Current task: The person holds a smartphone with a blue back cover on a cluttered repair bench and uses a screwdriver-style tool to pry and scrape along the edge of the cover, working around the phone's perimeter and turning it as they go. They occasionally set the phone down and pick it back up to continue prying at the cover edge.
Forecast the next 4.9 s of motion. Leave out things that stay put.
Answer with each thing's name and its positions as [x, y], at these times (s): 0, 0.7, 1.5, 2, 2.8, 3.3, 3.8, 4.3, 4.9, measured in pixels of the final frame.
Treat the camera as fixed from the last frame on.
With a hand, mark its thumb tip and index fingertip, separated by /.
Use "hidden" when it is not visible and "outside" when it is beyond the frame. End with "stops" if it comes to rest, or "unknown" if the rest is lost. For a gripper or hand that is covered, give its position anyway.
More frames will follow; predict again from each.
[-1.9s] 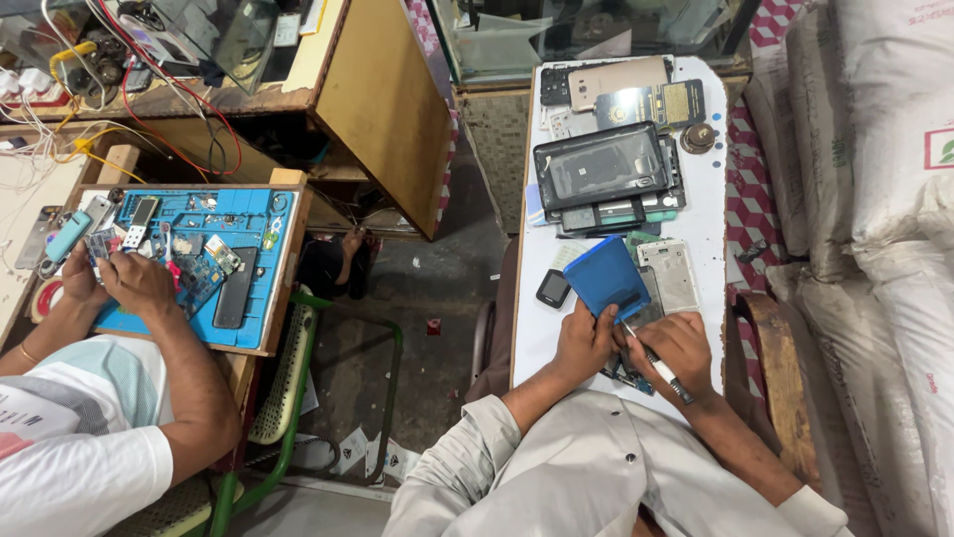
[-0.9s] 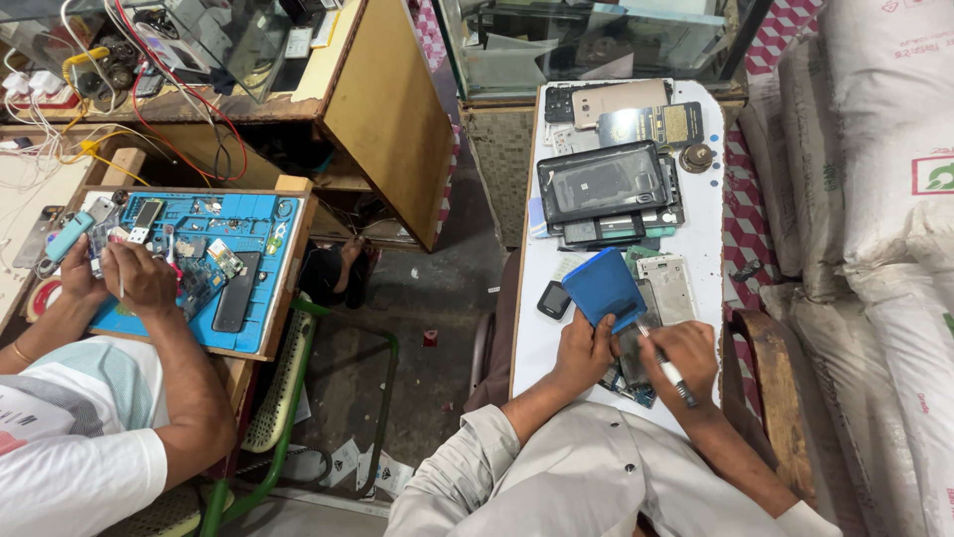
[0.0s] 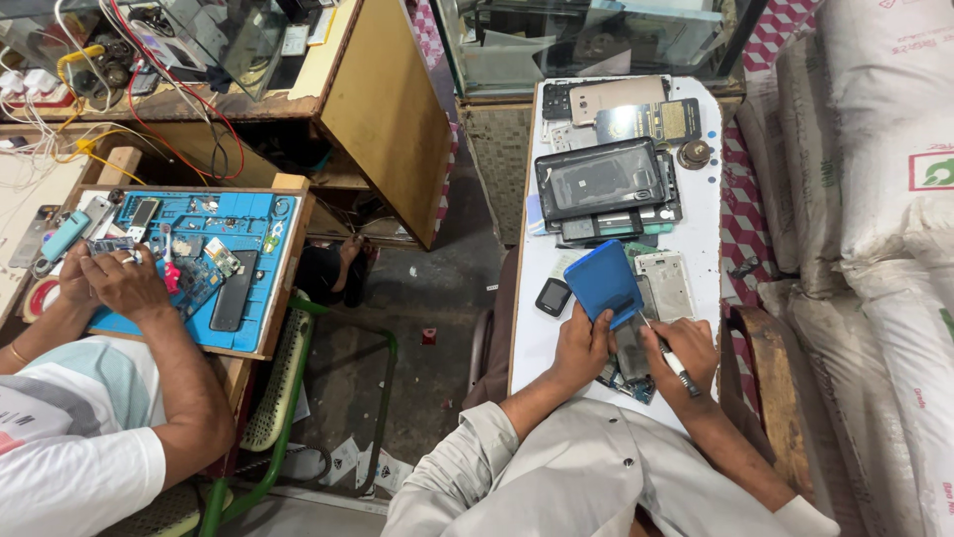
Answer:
blue phone back cover: [604, 283] [606, 286] [593, 278] [598, 282] [609, 291] [604, 291] [617, 304] [622, 307] [612, 292]
white and black screwdriver: [672, 361] [658, 374] [688, 361] [673, 360] [669, 374] [659, 382] [671, 380] [662, 387] [673, 385]
left hand: [615, 305]/[608, 295] [616, 304]/[609, 292] [621, 288]/[615, 287] [620, 301]/[615, 296] [624, 310]/[622, 306] [622, 305]/[617, 300] [629, 308]/[638, 304] [634, 311]/[641, 311] [631, 309]/[627, 308]
right hand: [628, 321]/[638, 321] [618, 333]/[629, 332] [642, 319]/[656, 306] [644, 327]/[654, 317] [643, 341]/[649, 339] [629, 350]/[638, 343] [645, 344]/[651, 341] [634, 351]/[646, 353] [647, 348]/[658, 355]

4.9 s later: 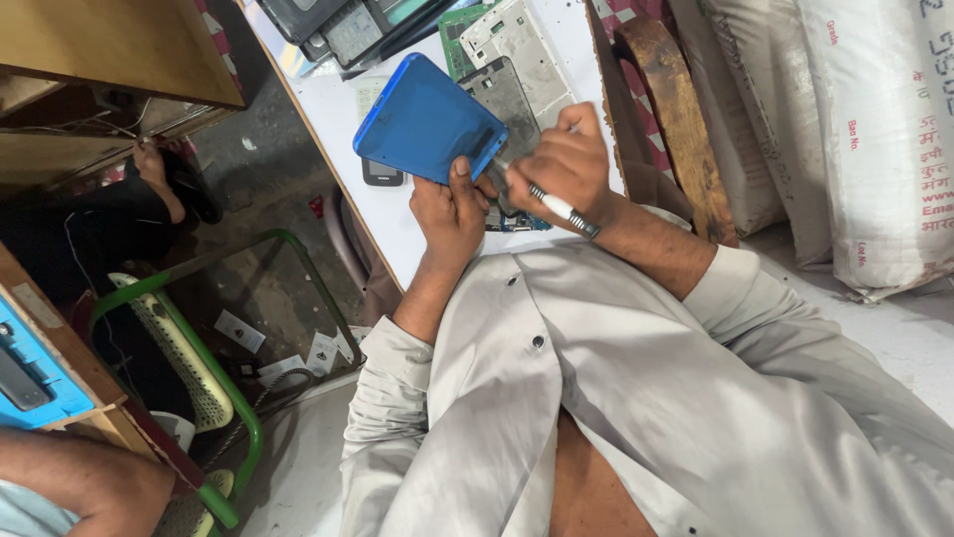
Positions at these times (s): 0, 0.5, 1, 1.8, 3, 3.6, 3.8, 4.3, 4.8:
blue phone back cover: [429, 122] [443, 122] [443, 116] [442, 109] [436, 115] [426, 110] [427, 108] [419, 105] [460, 141]
white and black screwdriver: [553, 203] [562, 191] [554, 193] [555, 184] [537, 206] [538, 206] [547, 197] [526, 198] [519, 239]
left hand: [464, 138]/[461, 132] [469, 139]/[467, 130] [465, 138]/[462, 132] [462, 134]/[458, 126] [460, 134]/[454, 126] [453, 130]/[452, 120] [456, 126]/[454, 122] [437, 123]/[426, 102] [457, 162]/[437, 151]
right hand: [509, 169]/[524, 173] [519, 157]/[540, 172] [507, 168]/[529, 178] [510, 148]/[535, 170] [476, 199]/[497, 185] [467, 189]/[492, 182] [473, 161]/[505, 176] [453, 167]/[473, 174] [429, 204]/[440, 205]

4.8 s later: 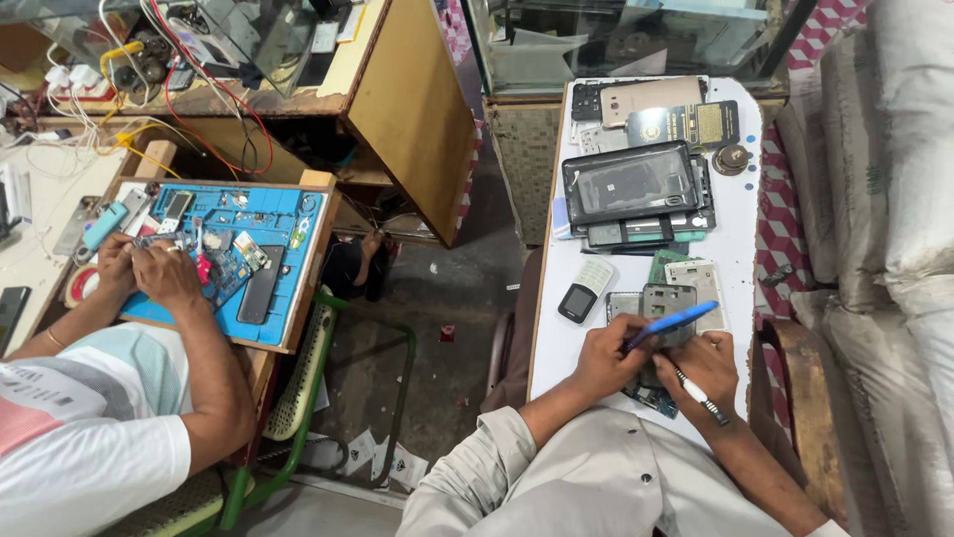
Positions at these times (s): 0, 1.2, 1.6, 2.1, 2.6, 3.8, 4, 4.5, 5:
blue phone back cover: [671, 321] [622, 317] [628, 318] [627, 318] [626, 319] [629, 319] [628, 317] [621, 318] [628, 323]
left hand: [662, 332]/[653, 319] [651, 322]/[657, 327] [653, 326]/[655, 333] [651, 327]/[653, 337] [652, 327]/[657, 339] [658, 325]/[660, 341] [663, 322]/[661, 344] [664, 314]/[668, 323] [671, 322]/[684, 322]
right hand: [643, 339]/[650, 343] [647, 332]/[656, 332] [654, 334]/[664, 338] [638, 353]/[646, 354] [649, 337]/[659, 338] [648, 356]/[656, 361] [646, 357]/[655, 360] [653, 341]/[664, 341] [660, 361]/[671, 363]

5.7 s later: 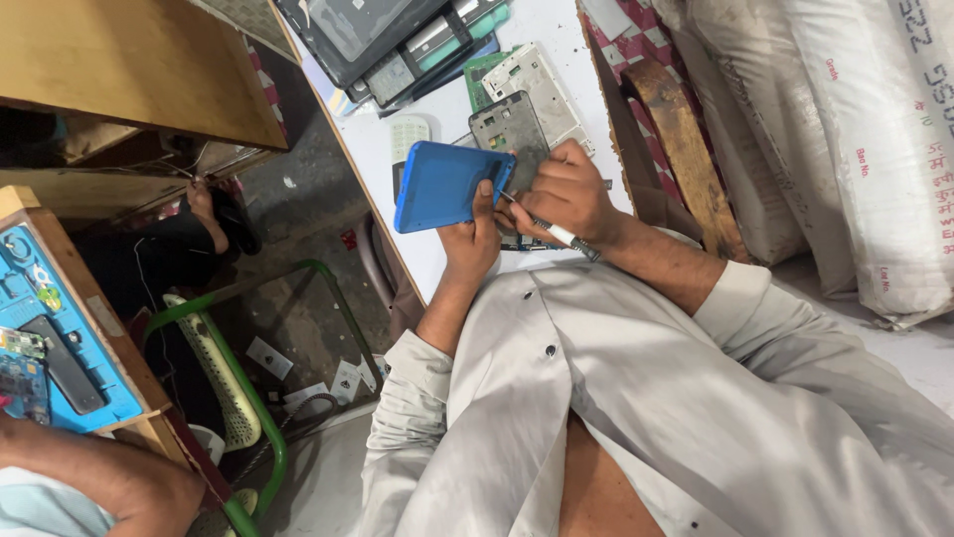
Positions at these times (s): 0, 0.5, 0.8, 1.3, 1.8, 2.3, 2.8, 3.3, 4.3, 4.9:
blue phone back cover: [453, 185] [458, 189] [456, 190] [451, 181] [461, 189] [467, 196] [468, 196] [468, 195] [468, 177] [461, 167]
white and black screwdriver: [556, 231] [571, 211] [565, 222] [568, 227] [572, 216] [571, 223] [570, 223] [569, 222] [582, 214] [582, 218]
left hand: [488, 147]/[498, 137] [499, 150]/[515, 135] [496, 145]/[512, 144] [495, 148]/[520, 145] [503, 148]/[523, 137] [510, 151]/[525, 124] [507, 151]/[520, 137] [508, 152]/[522, 140] [504, 152]/[516, 157] [493, 164]/[505, 168]
right hand: [510, 196]/[522, 199] [518, 179]/[530, 184] [514, 190]/[527, 195] [512, 202]/[528, 203] [523, 183]/[536, 188] [520, 191]/[535, 200] [515, 190]/[531, 196] [514, 187]/[533, 197] [511, 176]/[530, 186] [499, 176]/[522, 194]

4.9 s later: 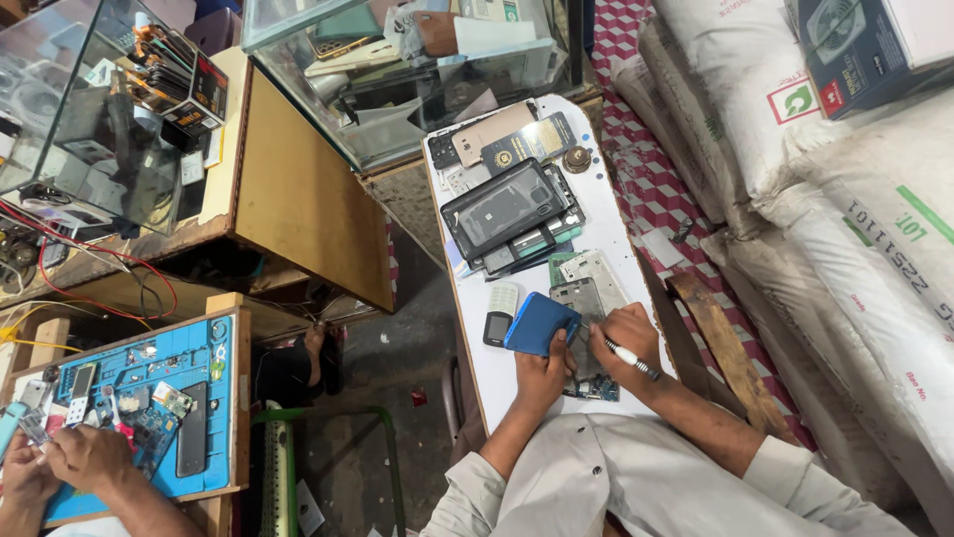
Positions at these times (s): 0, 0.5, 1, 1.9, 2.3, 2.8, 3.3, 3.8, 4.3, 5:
blue phone back cover: [541, 325] [535, 332] [453, 345] [496, 313] [584, 326] [703, 208] [622, 234] [636, 250] [639, 235] [636, 236]
white and black screwdriver: [625, 354] [645, 346] [637, 317] [598, 333] [653, 328] [728, 270] [652, 282] [668, 283] [680, 275] [667, 282]
left hand: [565, 325]/[573, 331] [563, 322]/[572, 325] [492, 329]/[506, 304] [516, 344]/[516, 337] [549, 355]/[542, 338] [471, 321]/[458, 307] [492, 327]/[475, 312] [498, 329]/[482, 313] stops
right hand: [569, 319]/[583, 332] [603, 303]/[601, 311] [604, 269]/[587, 253] [569, 302]/[561, 272] [611, 313]/[610, 285] [713, 214]/[721, 206] [624, 229]/[631, 222] [633, 223]/[633, 221] [650, 217]/[649, 195] [641, 228]/[643, 218]

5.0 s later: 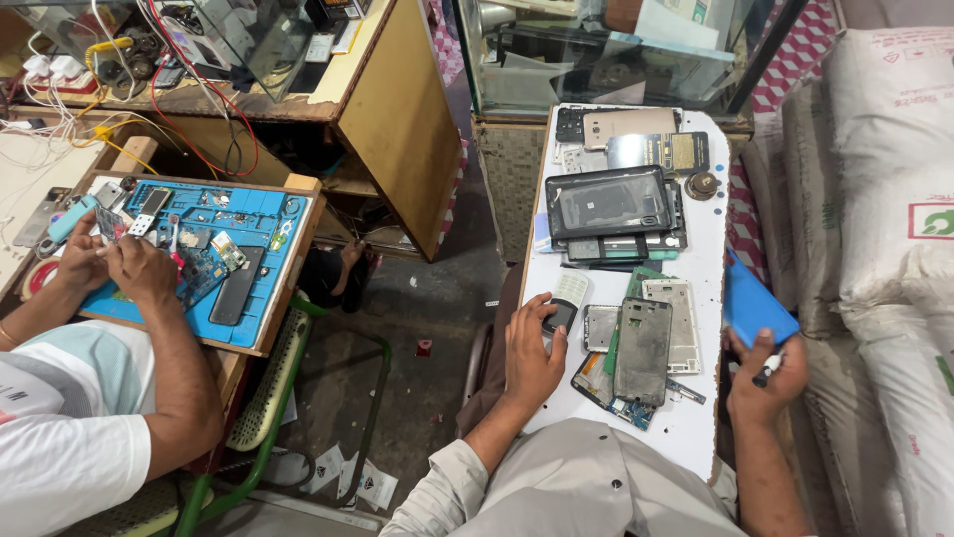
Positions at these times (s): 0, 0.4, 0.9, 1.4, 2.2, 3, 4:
blue phone back cover: [757, 304] [754, 299] [759, 307] [749, 318] [773, 311] [604, 328] [613, 346]
white and black screwdriver: [771, 364] [767, 364] [782, 360] [771, 364] [818, 374] [640, 424] [684, 405]
left hand: [562, 331]/[554, 309] [561, 333]/[553, 310] [561, 335]/[554, 314] [558, 334]/[551, 313] [557, 332]/[549, 313] [595, 342]/[609, 330] [607, 345]/[602, 307]
right hand: [770, 298]/[772, 289] [775, 296]/[783, 287] [788, 291]/[790, 282] [766, 283]/[771, 277] [823, 295]/[830, 292] [615, 393]/[600, 379] [651, 372]/[663, 348]

